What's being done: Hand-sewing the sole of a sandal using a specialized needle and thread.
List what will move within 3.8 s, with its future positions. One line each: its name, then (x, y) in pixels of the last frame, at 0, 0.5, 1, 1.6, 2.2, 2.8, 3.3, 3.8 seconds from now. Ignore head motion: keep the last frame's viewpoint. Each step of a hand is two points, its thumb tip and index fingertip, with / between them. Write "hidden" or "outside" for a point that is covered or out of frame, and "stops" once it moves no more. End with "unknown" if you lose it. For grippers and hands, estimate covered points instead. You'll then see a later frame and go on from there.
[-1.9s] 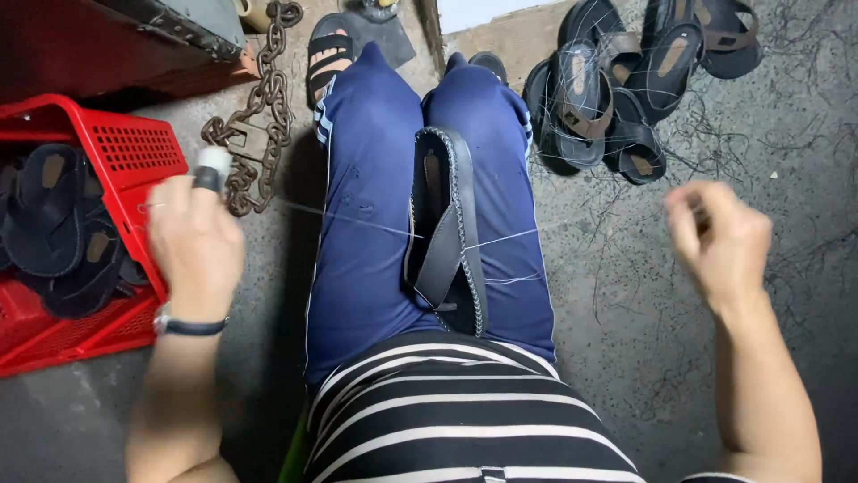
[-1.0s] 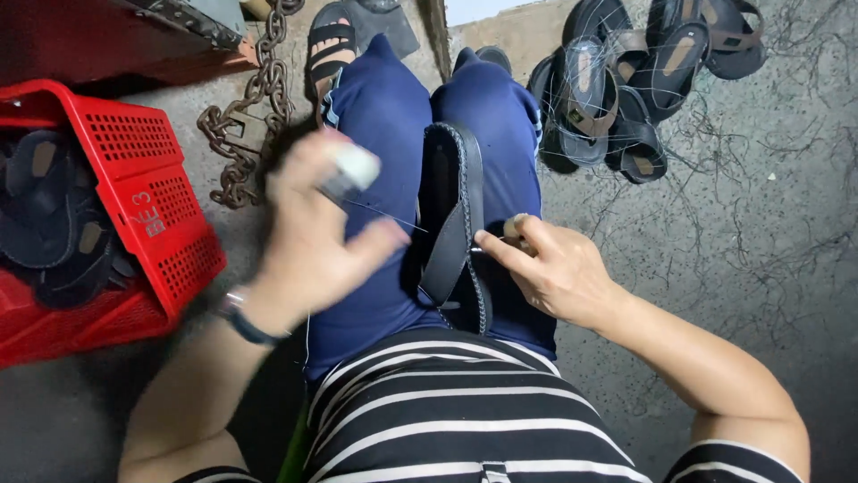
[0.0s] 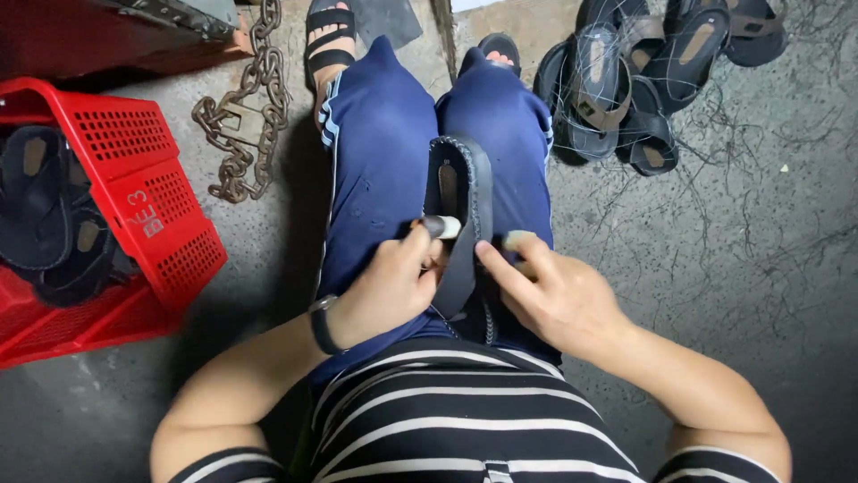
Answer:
black thong sandal with stitched edge: (461, 237) (462, 241) (462, 246) (463, 241) (461, 245) (476, 235) (528, 231) (463, 257)
sewing awl with metal needle: (507, 258) (603, 267) (537, 291) (508, 293) (515, 258) hidden hidden hidden
thin pale blue sewing thread: (487, 258) (518, 264) (483, 265) (474, 238) (402, 178) (413, 183) (425, 265) (505, 219)
left hand: (451, 265)/(444, 253) (425, 275)/(422, 288) (372, 263)/(373, 266) (442, 307)/(411, 318) (478, 296)/(466, 246) (501, 318)/(478, 268) (512, 352)/(533, 294) (423, 297)/(425, 296)
right hand: (511, 276)/(484, 247) (621, 289)/(564, 251) (536, 283)/(534, 282) (501, 255)/(485, 238) (523, 263)/(485, 246) (519, 263)/(507, 245) (561, 279)/(559, 269) (496, 274)/(481, 250)

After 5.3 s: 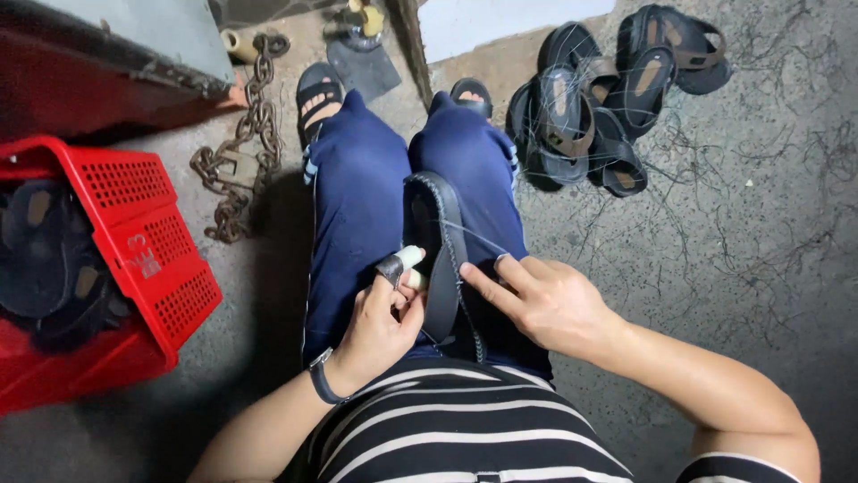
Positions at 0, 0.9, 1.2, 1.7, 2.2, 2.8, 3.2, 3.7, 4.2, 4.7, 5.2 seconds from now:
sewing awl with metal needle: hidden (496, 276) (493, 346) (555, 331) (494, 276) (488, 268) (478, 271) (466, 276) (579, 259) (493, 286) (596, 261)
thin pale blue sewing thread: (463, 231) (464, 247) (488, 265) (484, 282) (465, 276) (398, 258) (362, 246) (437, 255) (504, 264) (469, 273) (467, 266)
left hand: (424, 289)/(419, 284) (423, 280)/(418, 281) (411, 291)/(415, 289) (390, 292)/(395, 299) (414, 279)/(395, 285) (368, 253)/(360, 218) (430, 267)/(433, 260) (428, 280)/(422, 267) (426, 289)/(421, 291) (401, 301)/(393, 320) (390, 272)/(363, 255)
right hand: (505, 291)/(467, 266) (532, 283)/(487, 263) (513, 340)/(471, 321) (527, 319)/(522, 327) (495, 282)/(480, 251) (497, 271)/(466, 259) (481, 288)/(465, 264) (475, 281)/(466, 266) (597, 278)/(536, 248) (493, 285)/(481, 277) (567, 249)/(593, 200)

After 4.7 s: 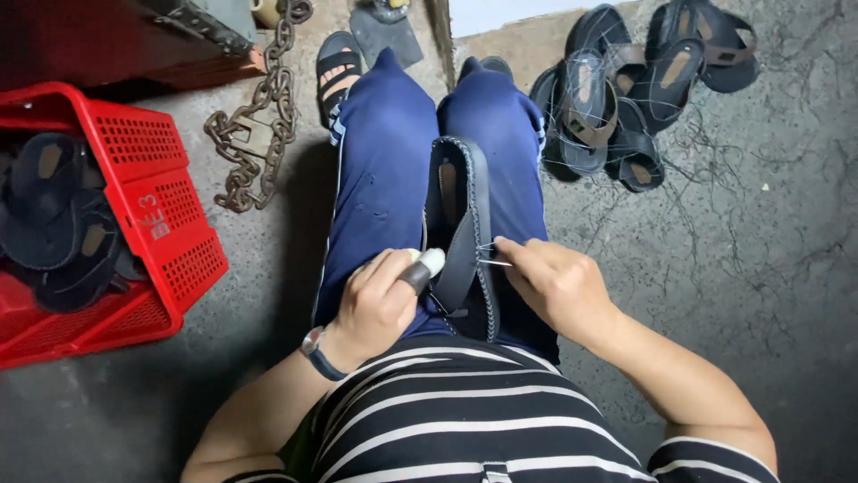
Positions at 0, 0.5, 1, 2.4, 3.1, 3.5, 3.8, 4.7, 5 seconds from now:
sewing awl with metal needle: (509, 264) (620, 240) (506, 252) (511, 240) (536, 283) (605, 253) (508, 268) (505, 266) (514, 242)
thin pale blue sewing thread: (487, 248) (488, 239) (424, 219) hidden (491, 261) (484, 241) (474, 237) (435, 224) (424, 218)
left hand: (417, 273)/(407, 291) (409, 241)/(382, 221) (373, 179)/(380, 200) (451, 261)/(448, 236) (439, 257)/(427, 271) (390, 227)/(378, 216) (466, 279)/(464, 289) (424, 191)/(424, 217) (423, 235)/(386, 170)
right hand: (509, 263)/(498, 254) (590, 227)/(622, 178) (504, 243)/(477, 217) (517, 252)/(492, 234) (509, 288)/(502, 280) (566, 235)/(560, 195) (507, 240)/(481, 218) (499, 241)/(473, 215) (512, 255)/(489, 229)

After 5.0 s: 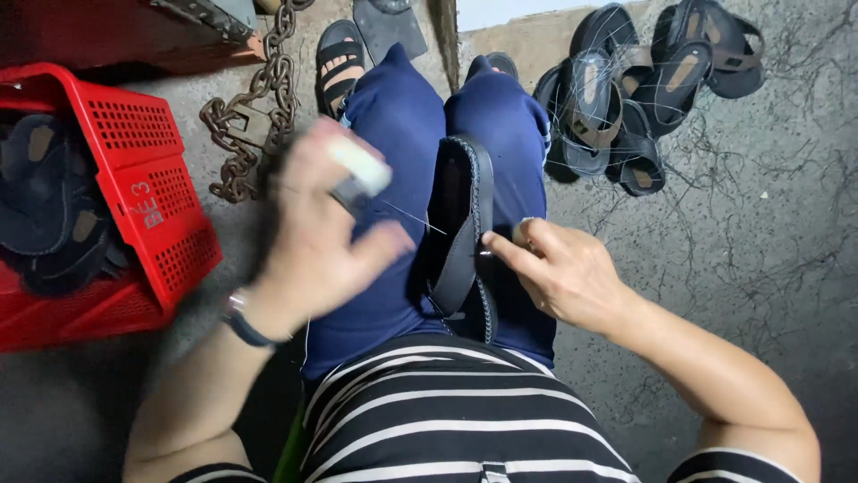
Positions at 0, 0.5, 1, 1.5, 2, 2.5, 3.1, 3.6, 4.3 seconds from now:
black thong sandal with stitched edge: (463, 237) (464, 240) (461, 243) (465, 245) (466, 246) (467, 245) (464, 239) (467, 237) (559, 244)
sewing awl with metal needle: (512, 248) (502, 250) (491, 252) (580, 258) (566, 301) (512, 269) (514, 240) hidden hidden
thin pale blue sewing thread: (422, 223) (381, 205) (423, 285) (512, 252) (498, 252) hidden hidden (383, 205) (425, 214)
left hand: (420, 239)/(386, 173) (478, 271)/(480, 229) (444, 252)/(444, 241) (437, 255)/(450, 242) (389, 249)/(380, 256) (447, 259)/(427, 268) (447, 250)/(435, 207) (485, 247)/(469, 210) (567, 307)/(591, 247)
right hand: (510, 261)/(487, 234) (500, 255)/(486, 238) (493, 256)/(488, 246) (598, 279)/(553, 247) (567, 267)/(564, 270) (516, 244)/(490, 219) (522, 244)/(486, 228) (504, 251)/(484, 232) (570, 290)/(582, 271)

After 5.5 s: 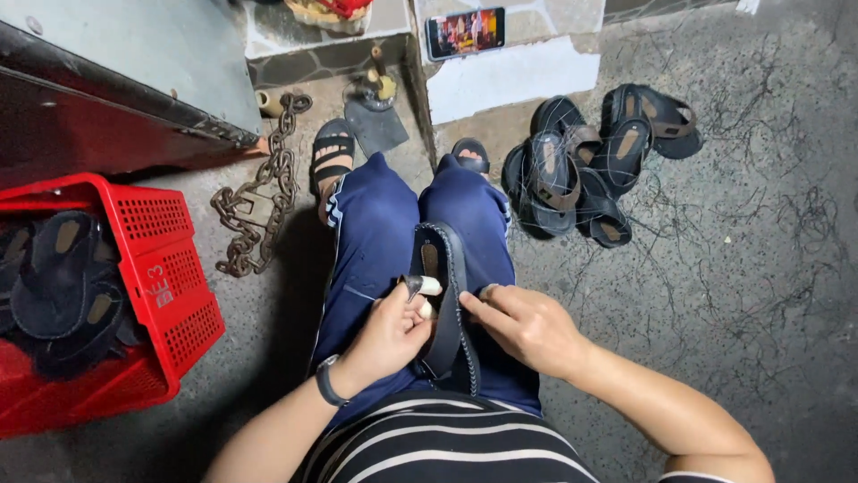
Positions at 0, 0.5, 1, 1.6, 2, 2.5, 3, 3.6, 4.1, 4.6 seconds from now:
black thong sandal with stitched edge: (444, 309) (438, 302) (439, 292) (437, 288) (436, 289) (438, 291) (437, 289) (435, 286) (440, 285) (443, 288)
sewing awl with metal needle: hidden (476, 355) (564, 290) (473, 319) (481, 309) (475, 311) (483, 293) (458, 294) (488, 294) (498, 328)
thin pale blue sewing thread: (367, 295) (469, 311) (460, 298) (418, 282) (390, 271) (376, 267) (359, 262) (419, 336) (451, 313) (481, 291)
left hand: (435, 316)/(431, 297) (417, 314)/(410, 325) (325, 283)/(329, 293) (409, 293)/(423, 312) (307, 219)/(277, 210) (419, 273)/(424, 287) (431, 297)/(432, 281) (424, 324)/(418, 314) (434, 298)/(430, 288) (408, 303)/(409, 310)
right hand: (482, 315)/(462, 297) (483, 354)/(463, 352) (570, 301)/(578, 299) (479, 295)/(449, 279) (478, 290)/(451, 276) (469, 288)/(444, 272) (486, 299)/(457, 287) (464, 304)/(459, 291) (482, 303)/(460, 280) (472, 324)/(465, 322)

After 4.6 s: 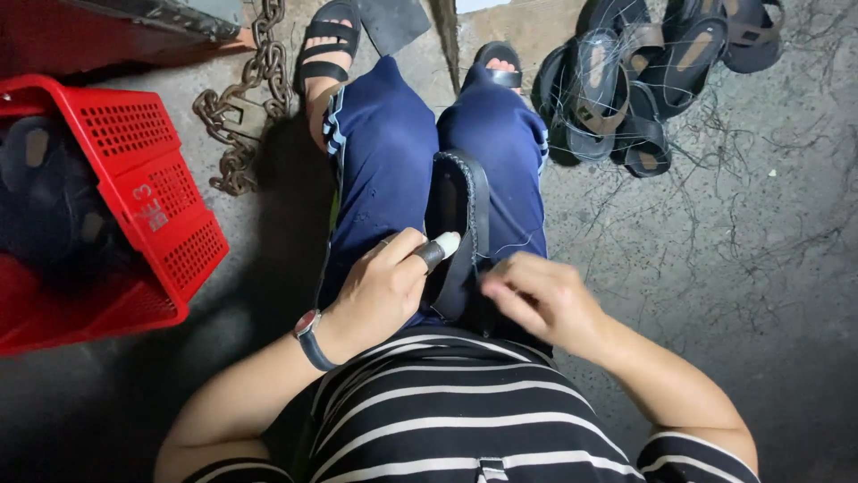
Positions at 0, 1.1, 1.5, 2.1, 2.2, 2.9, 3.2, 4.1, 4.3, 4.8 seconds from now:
sewing awl with metal needle: (520, 295) (496, 254) (509, 243) (482, 255) (481, 253) (485, 297) (513, 276) (495, 271) (500, 256) hidden
thin pale blue sewing thread: (503, 251) (419, 227) (367, 207) (422, 247) (319, 223) (495, 259) (480, 261) (439, 235) (415, 211) (361, 217)
left hand: (417, 259)/(419, 267) (372, 188)/(369, 208) (454, 254)/(448, 230) (447, 266)/(429, 256) (448, 289)/(438, 280) (433, 257)/(434, 266) (432, 255)/(431, 262) (440, 213)/(430, 234) (363, 155)/(363, 172) (477, 256)/(456, 214)
right hand: (490, 290)/(482, 285) (495, 247)/(468, 218) (513, 249)/(481, 233) (491, 254)/(479, 237) (491, 255)/(479, 237) (506, 308)/(473, 291) (502, 281)/(498, 274) (498, 243)/(469, 226) (499, 248)/(474, 222) (501, 254)/(477, 234)

